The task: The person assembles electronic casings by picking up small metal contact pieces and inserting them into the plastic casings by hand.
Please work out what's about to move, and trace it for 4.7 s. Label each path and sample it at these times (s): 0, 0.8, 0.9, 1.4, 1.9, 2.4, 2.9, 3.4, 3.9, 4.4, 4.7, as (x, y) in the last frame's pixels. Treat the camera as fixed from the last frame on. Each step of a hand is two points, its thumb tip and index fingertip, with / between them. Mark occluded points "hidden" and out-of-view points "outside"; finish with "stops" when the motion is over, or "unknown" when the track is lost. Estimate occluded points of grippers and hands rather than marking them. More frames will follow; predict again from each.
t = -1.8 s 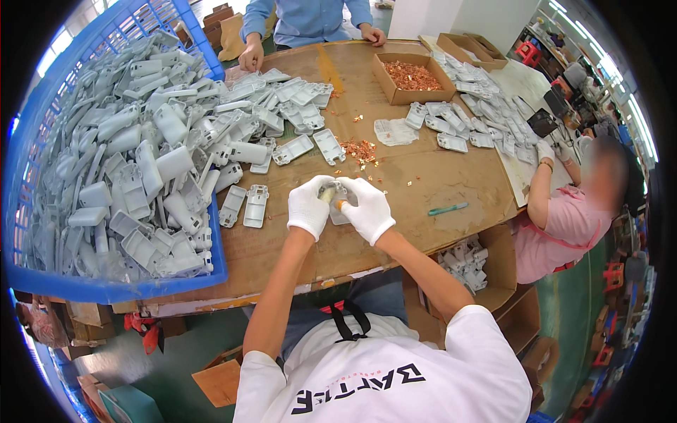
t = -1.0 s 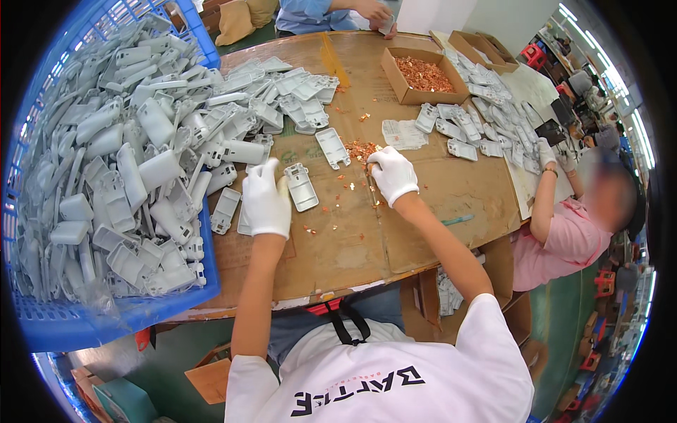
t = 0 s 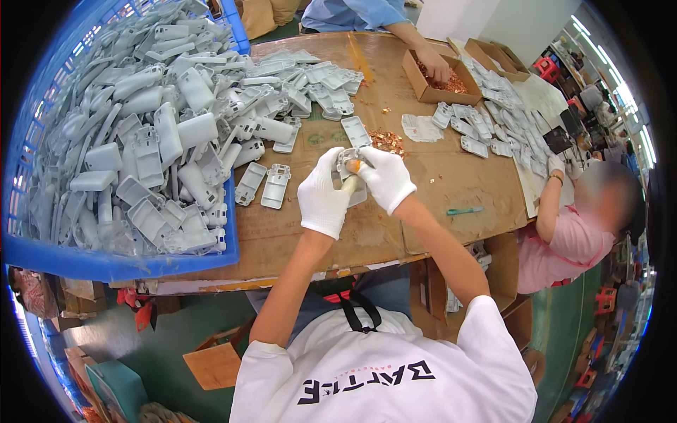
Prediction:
white plastic casing: (352, 177) (355, 180) (355, 177) (358, 178) (364, 175) (458, 130) hidden hidden hidden hidden hidden
white plastic casing: (275, 186) (275, 186) (275, 186) (275, 186) (275, 186) (281, 184) (302, 187) (347, 172) (353, 174) (358, 186) (357, 186)
small copper contact: hidden hidden hidden hidden hidden hidden hidden (360, 153) (350, 164) hidden hidden
left hand: (351, 176)/(340, 151) (347, 166)/(348, 157) (348, 165)/(347, 158) (353, 167)/(353, 154) (361, 165)/(360, 144) (286, 197)/(279, 189) (308, 190)/(293, 174) (337, 179)/(328, 146) (353, 180)/(343, 157) (349, 181)/(348, 168) (348, 181)/(349, 168)
right hand: (356, 164)/(355, 157) (361, 173)/(356, 163) (360, 171)/(353, 158) (367, 175)/(364, 149) (379, 172)/(377, 149) (437, 132)/(435, 125) (395, 152)/(393, 151) (376, 157)/(367, 149) (358, 166)/(357, 156) (361, 175)/(361, 169) (363, 174)/(364, 168)

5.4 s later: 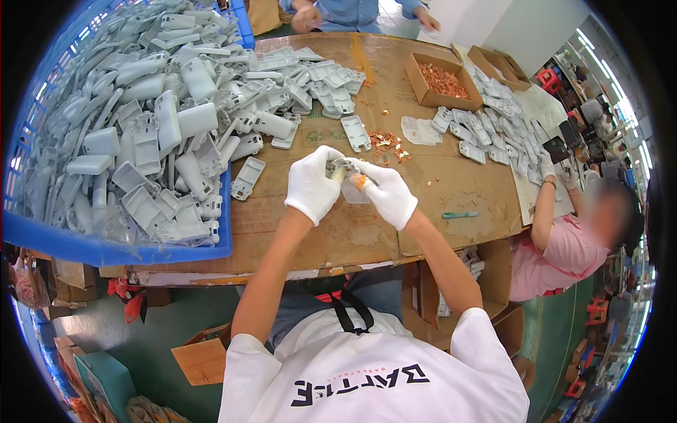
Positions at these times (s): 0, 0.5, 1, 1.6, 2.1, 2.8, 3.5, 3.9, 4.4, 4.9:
white plastic casing: (349, 181) (357, 182) (364, 183) (365, 188) (366, 195) (498, 121) hidden hidden hidden hidden
white plastic casing: (248, 179) (248, 179) (248, 179) (248, 179) (248, 179) (256, 167) (293, 184) (317, 179) (336, 188) (345, 191)
small copper contact: hidden hidden hidden hidden hidden hidden hidden (380, 143) (332, 171) hidden
left hand: (339, 168)/(337, 160) (350, 176)/(350, 161) (359, 189)/(357, 169) (364, 194)/(364, 171) (363, 200)/(365, 179) (272, 187)/(252, 165) (287, 191)/(268, 171) (317, 180)/(308, 151) (338, 184)/(327, 157) (344, 189)/(336, 160)
right hand: (356, 177)/(348, 162) (366, 188)/(365, 158) (377, 192)/(367, 175) (376, 194)/(365, 178) (370, 204)/(362, 187) (492, 121)/(494, 114) (405, 154)/(402, 153) (387, 149)/(384, 143) (347, 175)/(341, 168) (353, 178)/(347, 165)

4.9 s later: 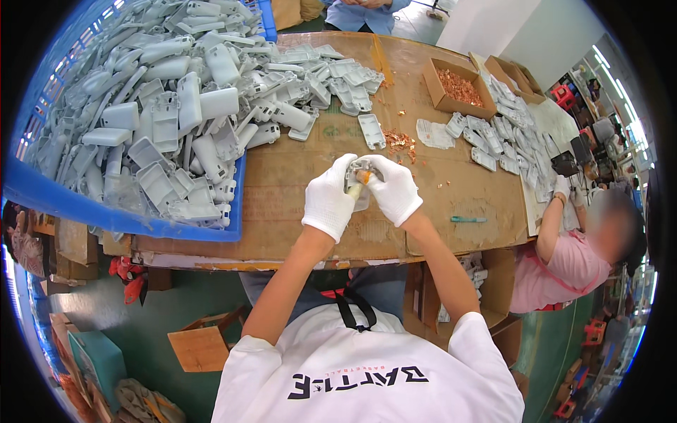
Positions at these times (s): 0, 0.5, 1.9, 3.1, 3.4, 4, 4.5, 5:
white plastic casing: (360, 184) (360, 193) (367, 185) (375, 183) (375, 184) (390, 180) (391, 180) (414, 167)
left hand: (358, 184)/(353, 155) (360, 192)/(359, 169) (361, 185)/(365, 166) (370, 185)/(375, 167) (370, 186)/(374, 169) (381, 182)/(386, 166) (384, 181)/(388, 167) (392, 171)/(395, 152)
right hand: (367, 174)/(362, 161) (367, 181)/(368, 172) (374, 193)/(365, 177) (374, 192)/(370, 177) (372, 195)/(369, 180) (385, 191)/(382, 176) (386, 188)/(382, 176) (416, 170)/(414, 161)

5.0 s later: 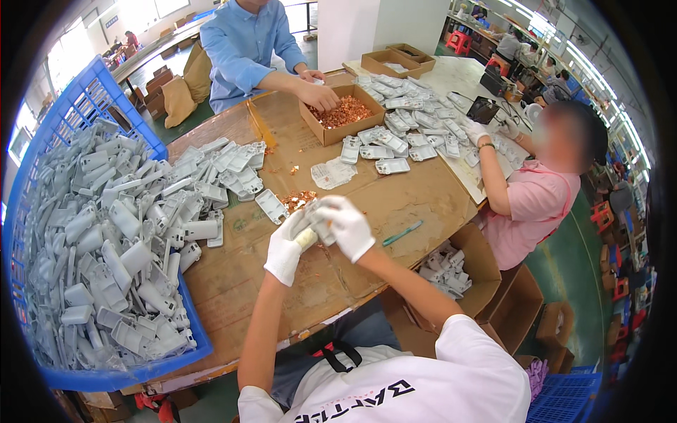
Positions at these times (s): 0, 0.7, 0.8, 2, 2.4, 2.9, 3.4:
white plastic casing: (200, 229) (201, 224) (209, 230) (214, 261) stops
white plastic casing: (216, 229) (217, 226) (227, 230) (252, 255) (268, 258) (268, 271) (250, 261)
left hand: (308, 232)/(305, 211) (225, 237)/(221, 230) (232, 243)/(231, 239) (254, 258)/(246, 237) (265, 261)/(262, 248) (262, 273)/(248, 261) (241, 248)/(240, 239)
right hand: (330, 218)/(324, 211) (350, 180)/(339, 176) (334, 202)/(324, 203) (331, 193)/(332, 191) (333, 199)/(332, 195) (319, 204)/(318, 199) (261, 253)/(255, 245)

